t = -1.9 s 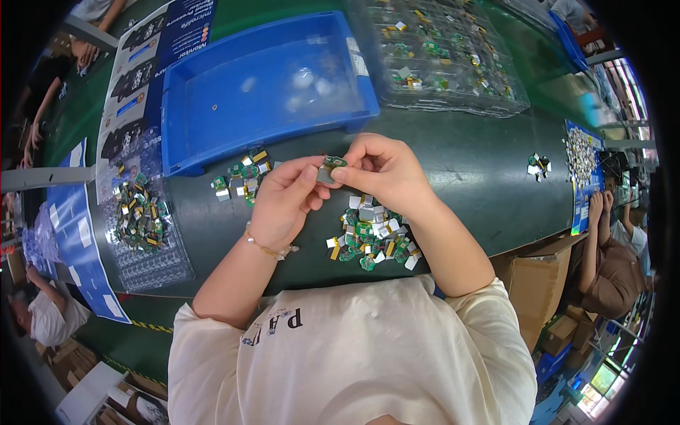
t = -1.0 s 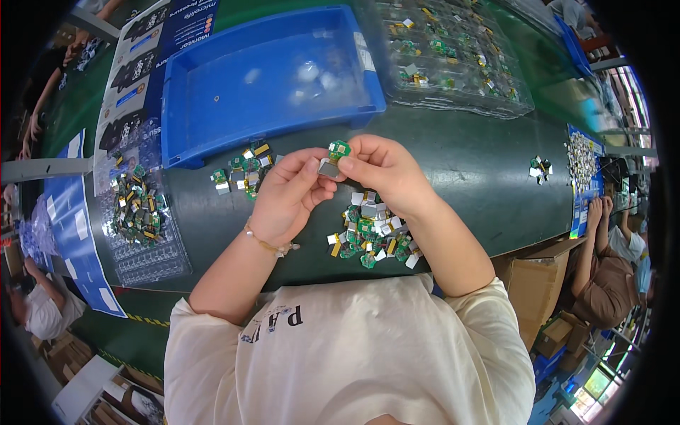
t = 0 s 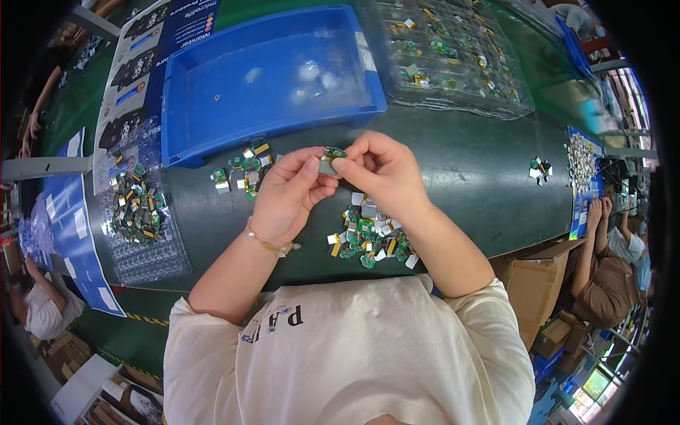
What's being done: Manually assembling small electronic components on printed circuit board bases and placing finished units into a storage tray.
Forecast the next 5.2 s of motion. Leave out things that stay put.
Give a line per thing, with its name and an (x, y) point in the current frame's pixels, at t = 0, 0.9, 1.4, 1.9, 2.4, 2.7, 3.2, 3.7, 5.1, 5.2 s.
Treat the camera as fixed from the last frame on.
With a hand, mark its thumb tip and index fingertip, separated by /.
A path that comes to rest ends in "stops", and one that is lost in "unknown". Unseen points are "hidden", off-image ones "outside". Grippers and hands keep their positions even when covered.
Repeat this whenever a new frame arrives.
small green circuit board with ribbon and silver display: (331, 160) (332, 164) (336, 156) (327, 152) (320, 146) (323, 151) (321, 154) (318, 156) (276, 148) (262, 158)
left hand: (308, 160)/(325, 152) (322, 178)/(322, 171) (311, 167)/(327, 161) (314, 168)/(324, 151) (313, 162)/(319, 141) (309, 166)/(325, 146) (313, 171)/(326, 150) (313, 173)/(324, 148) (277, 162)/(282, 137) (262, 171)/(259, 153)
right hand: (338, 166)/(348, 164) (335, 171)/(339, 162) (343, 165)/(351, 149) (345, 163)/(353, 151) (351, 170)/(358, 164) (348, 166)/(347, 147) (344, 175)/(339, 160) (340, 178)/(332, 157) (370, 164)/(367, 148) (369, 168)/(369, 148)

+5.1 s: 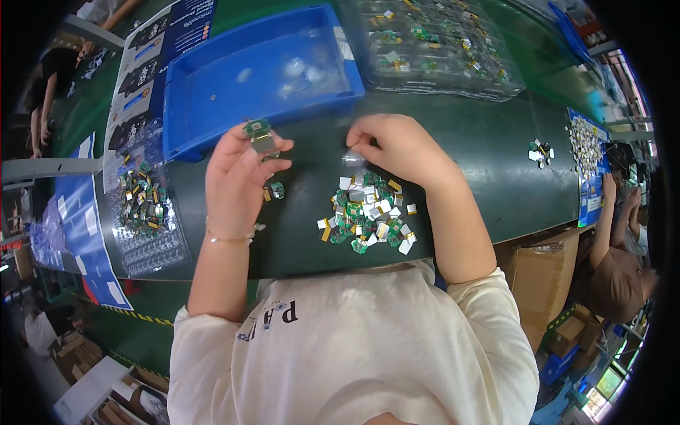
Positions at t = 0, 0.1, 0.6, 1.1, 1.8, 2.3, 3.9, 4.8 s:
small green circuit board with ribbon and silver display: (260, 137) (250, 149) hidden hidden hidden hidden hidden hidden
small green circuit board with ribbon and silver display: hidden hidden (391, 182) (378, 178) (309, 146) (306, 151) (276, 135) (322, 154)
left hand: (262, 150)/(265, 127) (250, 160)/(247, 144) (232, 171)/(224, 159) (350, 219)/(363, 215) (300, 147)/(302, 146) (295, 159)/(300, 154) (267, 142)/(278, 127) (301, 158)/(309, 146)
right hand: (356, 150)/(351, 135) (356, 155)/(355, 136) (394, 185)/(398, 172) (397, 177)/(401, 168) (321, 151)/(326, 147) (314, 157)/(323, 155) (322, 142)/(326, 93) (326, 159)/(332, 154)

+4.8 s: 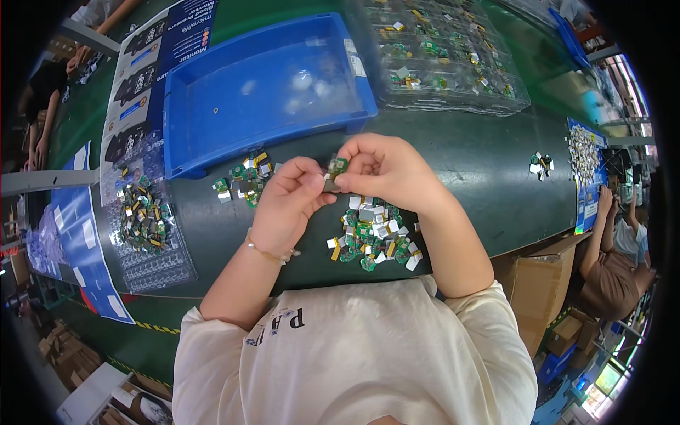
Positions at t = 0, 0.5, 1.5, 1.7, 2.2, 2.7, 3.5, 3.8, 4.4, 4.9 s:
small green circuit board with ribbon and silver display: (335, 174) (335, 176) (327, 170) (327, 170) (326, 170) (327, 168) (326, 171) (328, 170) (331, 163) (317, 154)
left hand: (313, 177)/(321, 164) (313, 178)/(328, 170) (302, 166)/(319, 160) (303, 166)/(320, 160) (303, 165)/(320, 159) (306, 165)/(323, 159) (305, 167)/(323, 166) (311, 172)/(323, 167) (318, 182)/(323, 170) (302, 172)/(312, 156)
right hand: (339, 180)/(345, 175) (339, 178)/(347, 174) (333, 173)/(347, 165) (333, 172)/(347, 164) (332, 172)/(346, 164) (333, 172)/(349, 164) (332, 171)/(349, 166) (335, 172)/(351, 164) (334, 173)/(340, 148) (339, 164)/(344, 156)

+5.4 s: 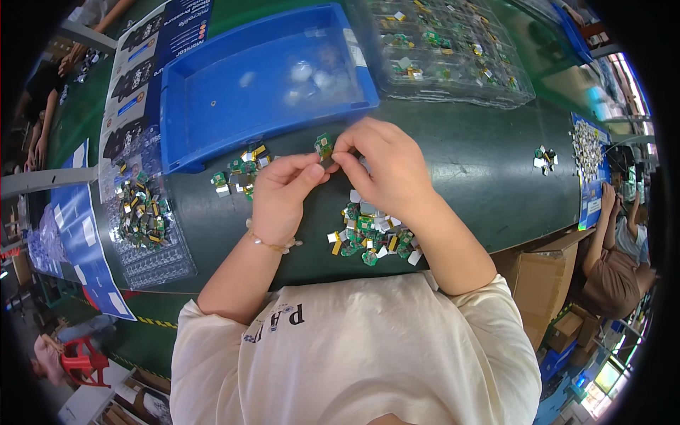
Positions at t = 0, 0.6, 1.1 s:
small green circuit board with ribbon and silver display: (324, 150) (301, 140) (307, 147)
left hand: (312, 170)/(317, 155) (288, 151)/(302, 141) (291, 150)/(305, 145)
right hand: (344, 157)/(348, 151) (376, 169)/(378, 166) (375, 163)/(378, 155)

